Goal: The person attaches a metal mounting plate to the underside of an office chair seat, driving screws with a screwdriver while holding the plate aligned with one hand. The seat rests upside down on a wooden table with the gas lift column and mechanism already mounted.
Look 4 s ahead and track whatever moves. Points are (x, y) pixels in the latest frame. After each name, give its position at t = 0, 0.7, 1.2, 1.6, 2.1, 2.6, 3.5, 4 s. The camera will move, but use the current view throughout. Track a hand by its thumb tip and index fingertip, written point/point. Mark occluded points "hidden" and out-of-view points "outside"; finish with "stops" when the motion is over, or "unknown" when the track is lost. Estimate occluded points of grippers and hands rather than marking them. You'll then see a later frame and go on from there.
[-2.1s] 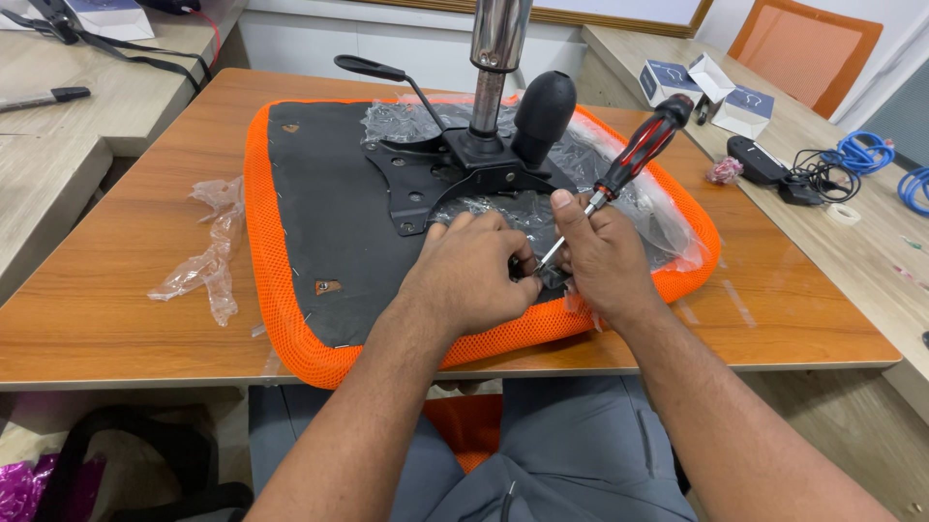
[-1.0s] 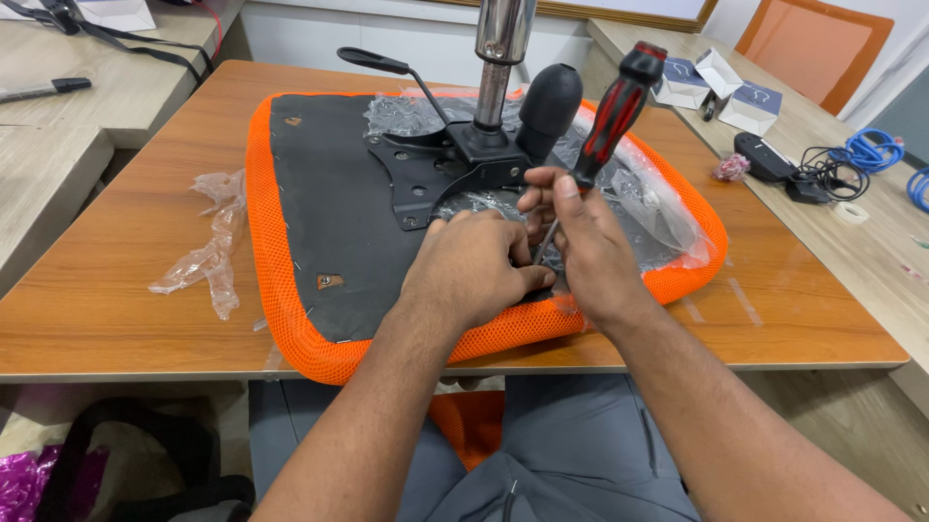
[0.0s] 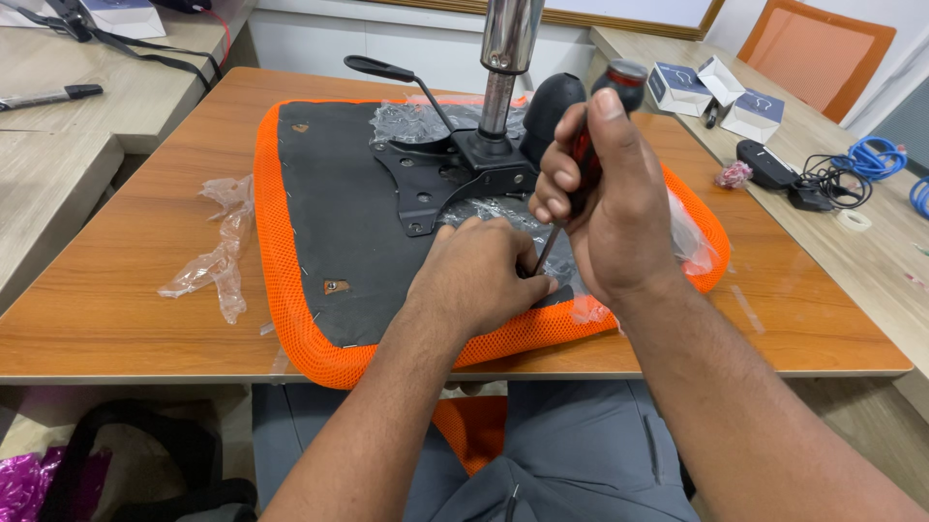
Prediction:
red and black screwdriver: (585, 162) (571, 164) (576, 157) (578, 154) (558, 155) (567, 156) (570, 154) (578, 159)
left hand: (555, 293)/(523, 288) (550, 289)/(518, 287) (551, 288)/(517, 287) (529, 277)/(529, 260) (521, 277)/(530, 271) (523, 279)/(531, 264) stops
right hand: (616, 98)/(566, 141) (586, 165)/(560, 125) (570, 191)/(556, 155) (567, 182)/(570, 152) (569, 189)/(541, 181) (572, 192)/(556, 181) (585, 187)/(553, 187) (577, 192)/(561, 179)

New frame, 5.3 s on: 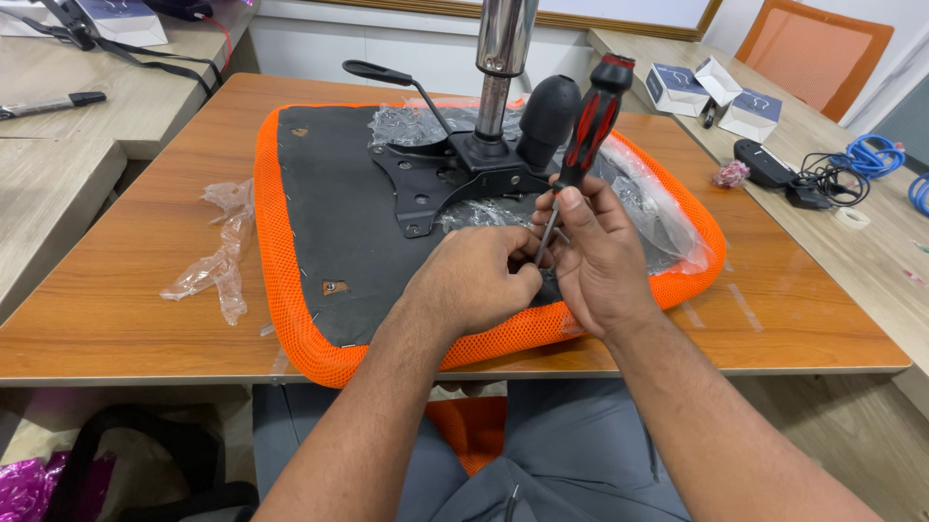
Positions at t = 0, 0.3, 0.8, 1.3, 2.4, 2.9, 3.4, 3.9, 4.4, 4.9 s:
right hand: (572, 189)/(557, 178) (585, 192)/(550, 183) (580, 194)/(551, 186) (581, 191)/(552, 184) (585, 197)/(553, 188) (576, 192)/(558, 183) (576, 193)/(562, 185) (593, 197)/(556, 189) (590, 195)/(562, 188) (580, 190)/(567, 181)

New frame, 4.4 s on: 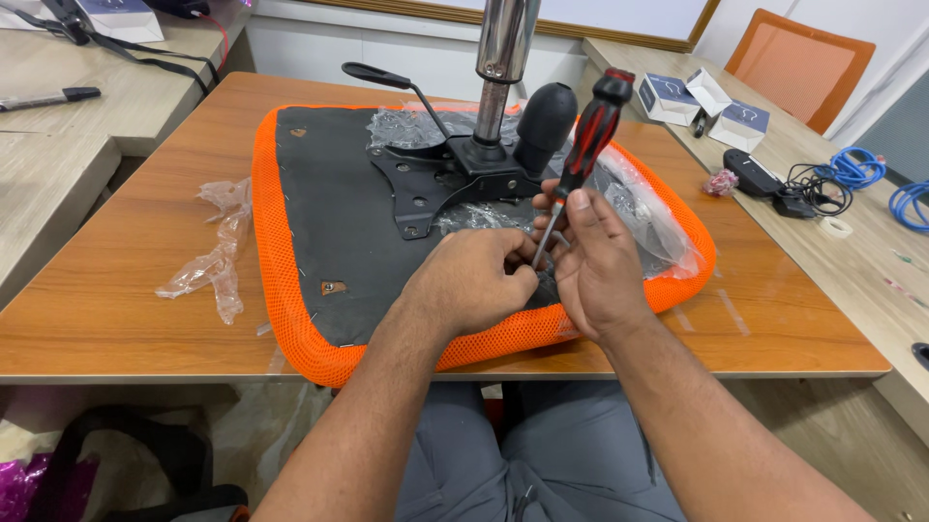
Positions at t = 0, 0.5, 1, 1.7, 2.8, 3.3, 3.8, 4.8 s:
left hand: (520, 280)/(528, 269) (520, 278)/(527, 266) (523, 278)/(528, 265) (536, 290)/(517, 276) (543, 288)/(514, 283) (540, 283)/(510, 282) (537, 285)/(518, 288) (528, 283)/(514, 277)
right hand: (583, 197)/(555, 190) (573, 192)/(560, 183) (567, 204)/(560, 192) (563, 184)/(541, 183) (577, 148)/(556, 156) (552, 203)/(570, 182) (568, 202)/(546, 192) (572, 203)/(553, 188)

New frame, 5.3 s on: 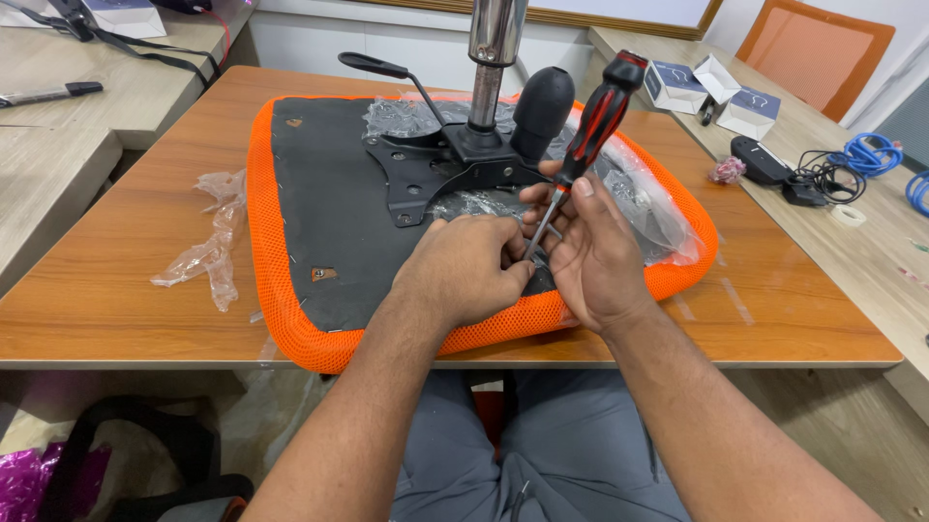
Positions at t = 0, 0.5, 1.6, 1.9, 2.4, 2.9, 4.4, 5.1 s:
right hand: (584, 187)/(550, 174) (584, 191)/(548, 175) (595, 187)/(556, 175) (586, 181)/(558, 178) (590, 189)/(554, 174) (589, 193)/(557, 174) (580, 179)/(545, 171) (564, 177)/(560, 166)

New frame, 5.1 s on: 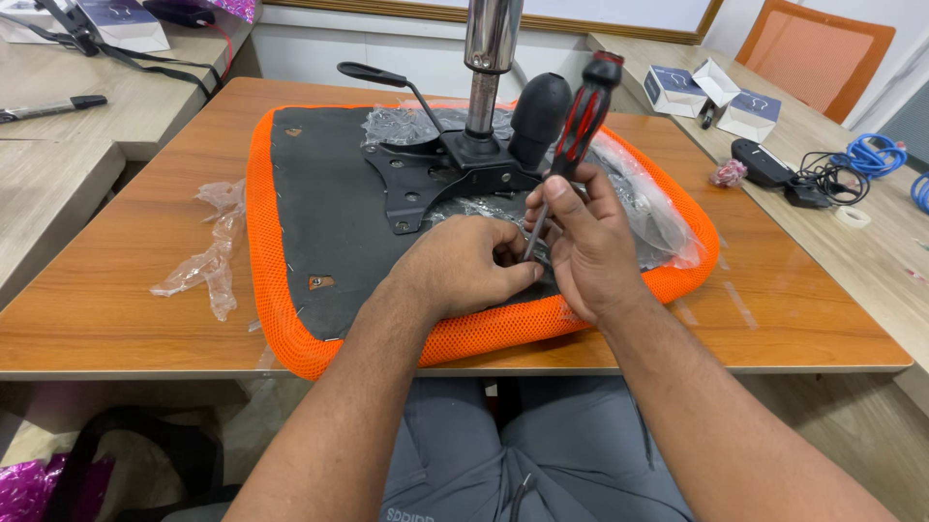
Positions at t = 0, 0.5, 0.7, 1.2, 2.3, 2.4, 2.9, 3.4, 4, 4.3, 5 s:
left hand: (532, 278)/(515, 270) (532, 276)/(520, 266) (531, 275)/(517, 265) (530, 274)/(520, 265) (523, 271)/(514, 264) (522, 269)/(514, 262) (520, 268)/(512, 264) stops
right hand: (558, 180)/(554, 169) (552, 179)/(556, 172) (574, 187)/(540, 180) (575, 187)/(538, 176) (563, 180)/(544, 177) (572, 185)/(539, 178) (564, 182)/(539, 177) (554, 181)/(548, 174) (573, 182)/(535, 177) (546, 189)/(544, 177) (579, 187)/(543, 176)

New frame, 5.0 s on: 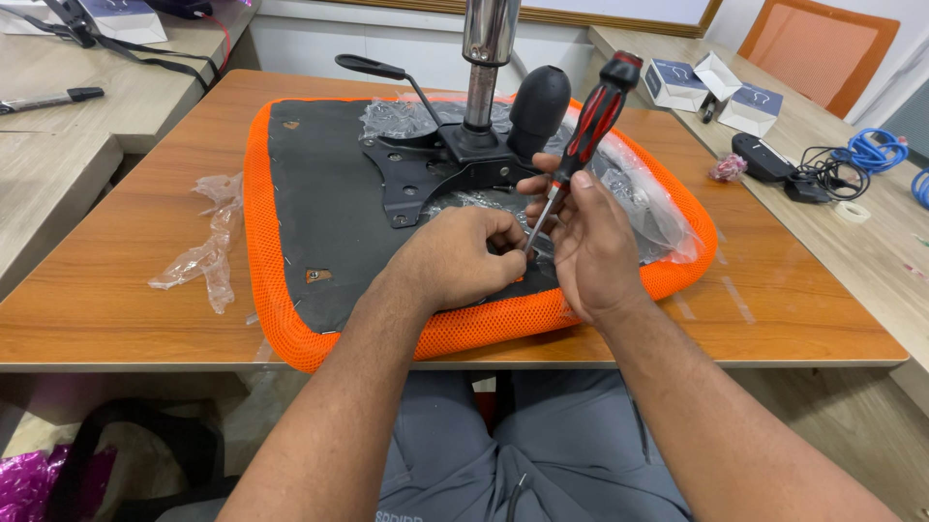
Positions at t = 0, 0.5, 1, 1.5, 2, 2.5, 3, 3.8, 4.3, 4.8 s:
red and black screwdriver: (575, 152) (574, 152) (582, 156) (553, 148) (546, 145) (542, 145) (549, 144) (539, 150) (552, 145) (574, 154)
left hand: (514, 263)/(515, 257) (514, 264)/(514, 256) (512, 265)/(514, 256) (523, 267)/(507, 265) (523, 264)/(514, 258) (531, 264)/(529, 260) (526, 265)/(536, 249) (523, 264)/(513, 263) (520, 262)/(527, 255) (523, 275)/(522, 259)
right hand: (580, 180)/(543, 169) (580, 178)/(546, 172) (583, 176)/(546, 168) (533, 200)/(518, 184) (524, 210)/(527, 212) (558, 184)/(533, 175) (554, 172)/(532, 153) (529, 184)/(527, 140) (540, 184)/(530, 146) (560, 176)/(555, 127)

